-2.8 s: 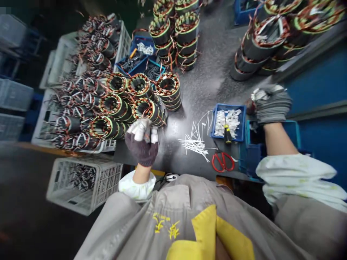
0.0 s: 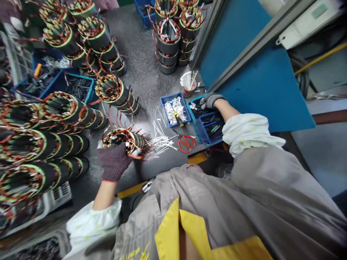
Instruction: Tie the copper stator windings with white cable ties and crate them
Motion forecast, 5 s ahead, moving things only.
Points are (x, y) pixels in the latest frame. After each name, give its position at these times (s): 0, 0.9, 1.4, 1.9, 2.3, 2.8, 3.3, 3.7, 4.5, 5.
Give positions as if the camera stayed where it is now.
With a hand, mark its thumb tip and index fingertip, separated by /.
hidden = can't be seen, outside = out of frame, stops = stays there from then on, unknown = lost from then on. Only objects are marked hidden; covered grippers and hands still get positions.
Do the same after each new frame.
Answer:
copper-wound stator: (119, 142) (120, 147) (123, 147) (127, 146) stops
black insulating sleeves: hidden hidden (171, 119) (143, 129) (135, 133) (137, 131) stops
left hand: (133, 151)/(125, 150) (138, 154)/(129, 155) (109, 144)/(111, 134) (121, 140)/(120, 138) stops

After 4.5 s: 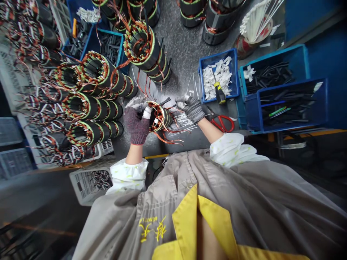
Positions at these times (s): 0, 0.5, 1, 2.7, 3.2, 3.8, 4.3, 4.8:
left hand: (148, 107)/(144, 106) (148, 108)/(145, 106) (148, 107)/(146, 104) (144, 109)/(143, 105) (155, 118)/(152, 110) (139, 122)/(135, 114) (144, 111)/(148, 108) (145, 106)/(146, 104)
right hand: (174, 103)/(172, 102) (173, 106)/(173, 105) (180, 108)/(180, 108) (136, 110)/(137, 107) (163, 120)/(159, 117) (156, 124)/(158, 119) (156, 113)/(160, 117) (162, 120)/(161, 114)

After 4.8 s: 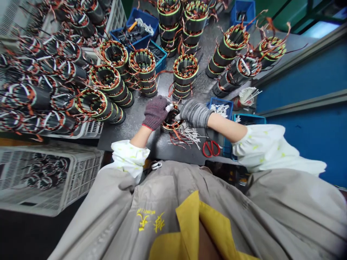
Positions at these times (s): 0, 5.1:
copper-wound stator: (172, 117) (140, 119)
left hand: (170, 107)/(168, 106) (153, 127)/(148, 122)

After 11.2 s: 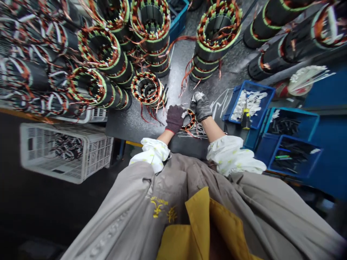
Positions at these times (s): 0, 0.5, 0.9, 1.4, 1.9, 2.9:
copper-wound stator: (186, 120) (184, 122) (179, 113) (139, 85) (165, 69) (165, 69)
left hand: (185, 113)/(184, 112) (192, 134)/(190, 127) (185, 117)/(180, 119) (157, 103)/(147, 92) (188, 97)/(188, 77) (243, 110)/(242, 107)
right hand: (185, 98)/(185, 98) (210, 101)/(204, 107) unknown

